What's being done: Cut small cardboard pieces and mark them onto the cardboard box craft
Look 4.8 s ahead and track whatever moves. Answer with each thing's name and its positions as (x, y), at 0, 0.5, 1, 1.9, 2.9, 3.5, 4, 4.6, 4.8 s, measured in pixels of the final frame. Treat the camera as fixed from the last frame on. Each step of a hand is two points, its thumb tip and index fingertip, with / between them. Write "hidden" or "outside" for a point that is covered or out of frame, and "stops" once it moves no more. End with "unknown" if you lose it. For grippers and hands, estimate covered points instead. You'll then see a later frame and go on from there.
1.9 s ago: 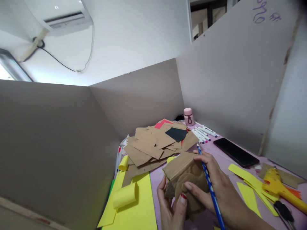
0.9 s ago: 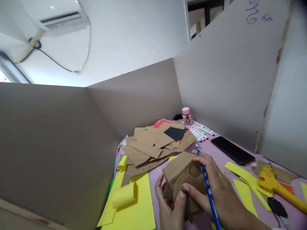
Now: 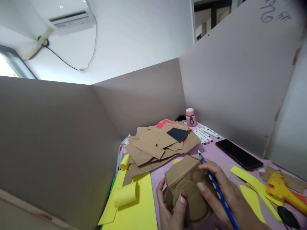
blue pencil: (218, 190) (219, 191) (222, 192) (216, 191) (214, 192) (214, 194) stops
left hand: (179, 190)/(165, 179) (175, 189)/(165, 175) (176, 193)/(164, 174) (178, 193)/(164, 177) (172, 192)/(164, 179) (174, 190)/(165, 180) (173, 192)/(165, 180) (182, 192)/(165, 180) (181, 192)/(165, 181)
right hand: (201, 183)/(199, 170) (204, 181)/(200, 171) (207, 184)/(202, 175) (197, 189)/(199, 172) (192, 188)/(198, 169) (192, 188)/(197, 169) (193, 188)/(198, 169) (193, 187)/(197, 169) (192, 187)/(195, 168)

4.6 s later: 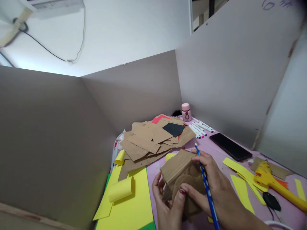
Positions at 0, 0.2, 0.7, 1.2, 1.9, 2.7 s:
blue pencil: (207, 186) (206, 186) (214, 186) (211, 187) stops
right hand: (187, 180)/(192, 162) (187, 180)/(190, 162) (196, 175)/(193, 160) (193, 182)/(192, 164) stops

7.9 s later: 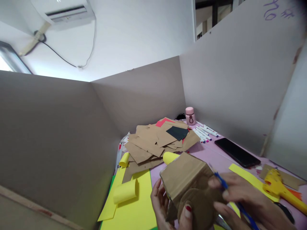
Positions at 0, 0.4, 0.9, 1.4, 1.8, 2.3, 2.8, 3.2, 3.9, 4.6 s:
cardboard box craft with yellow paper: (188, 188) (188, 188) (188, 190) (188, 192) (188, 192) (188, 193) (189, 195) (188, 194) (188, 193) (187, 180)
blue pencil: (235, 200) (237, 188) (210, 187) (206, 189) (205, 189) (206, 189) (208, 188) (208, 190) (212, 191) (216, 183)
left hand: (179, 201)/(159, 181) (180, 201)/(159, 179) (188, 202)/(165, 175) (198, 210)/(171, 175) (198, 212)/(172, 175) (196, 219)/(172, 171) (161, 171)/(172, 168) (189, 216)/(165, 168) (167, 184)/(160, 159) (166, 178)/(153, 160)
right hand: (216, 202)/(218, 203) (207, 183)/(211, 166) (207, 225)/(195, 182) (208, 221)/(195, 188) (208, 221)/(190, 187) (207, 217)/(186, 182) (206, 211)/(196, 184) (200, 209)/(199, 184) (196, 192)/(201, 180) (197, 176)/(204, 172)

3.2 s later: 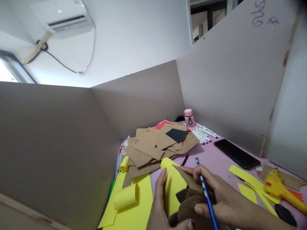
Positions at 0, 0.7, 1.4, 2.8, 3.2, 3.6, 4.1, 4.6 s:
cardboard box craft with yellow paper: (186, 198) (187, 197) (186, 183) (183, 182) (179, 184) (177, 185) (176, 187) (177, 188)
blue pencil: (206, 193) (210, 194) (214, 186) (208, 185) (206, 187) (204, 188) (203, 189) (206, 190)
left hand: (188, 220)/(164, 171) (166, 188)/(160, 163) (165, 182)/(153, 164) (176, 192)/(158, 169) (182, 184)/(152, 172) (183, 182)/(154, 172) (178, 182)/(154, 173) (182, 187)/(152, 175)
right hand: (199, 213)/(197, 187) (194, 196)/(200, 183) (195, 179)/(203, 175) (191, 182)/(201, 176) (190, 187)/(198, 181) (188, 187)/(197, 182) (187, 190)/(195, 184) (190, 186)/(196, 186)

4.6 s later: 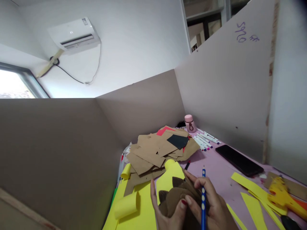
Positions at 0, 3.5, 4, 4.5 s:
cardboard box craft with yellow paper: (176, 195) (173, 201) (174, 201) (180, 201)
left hand: (180, 194)/(153, 182) (172, 198)/(147, 184) (176, 199)/(152, 184) (167, 195)/(154, 186)

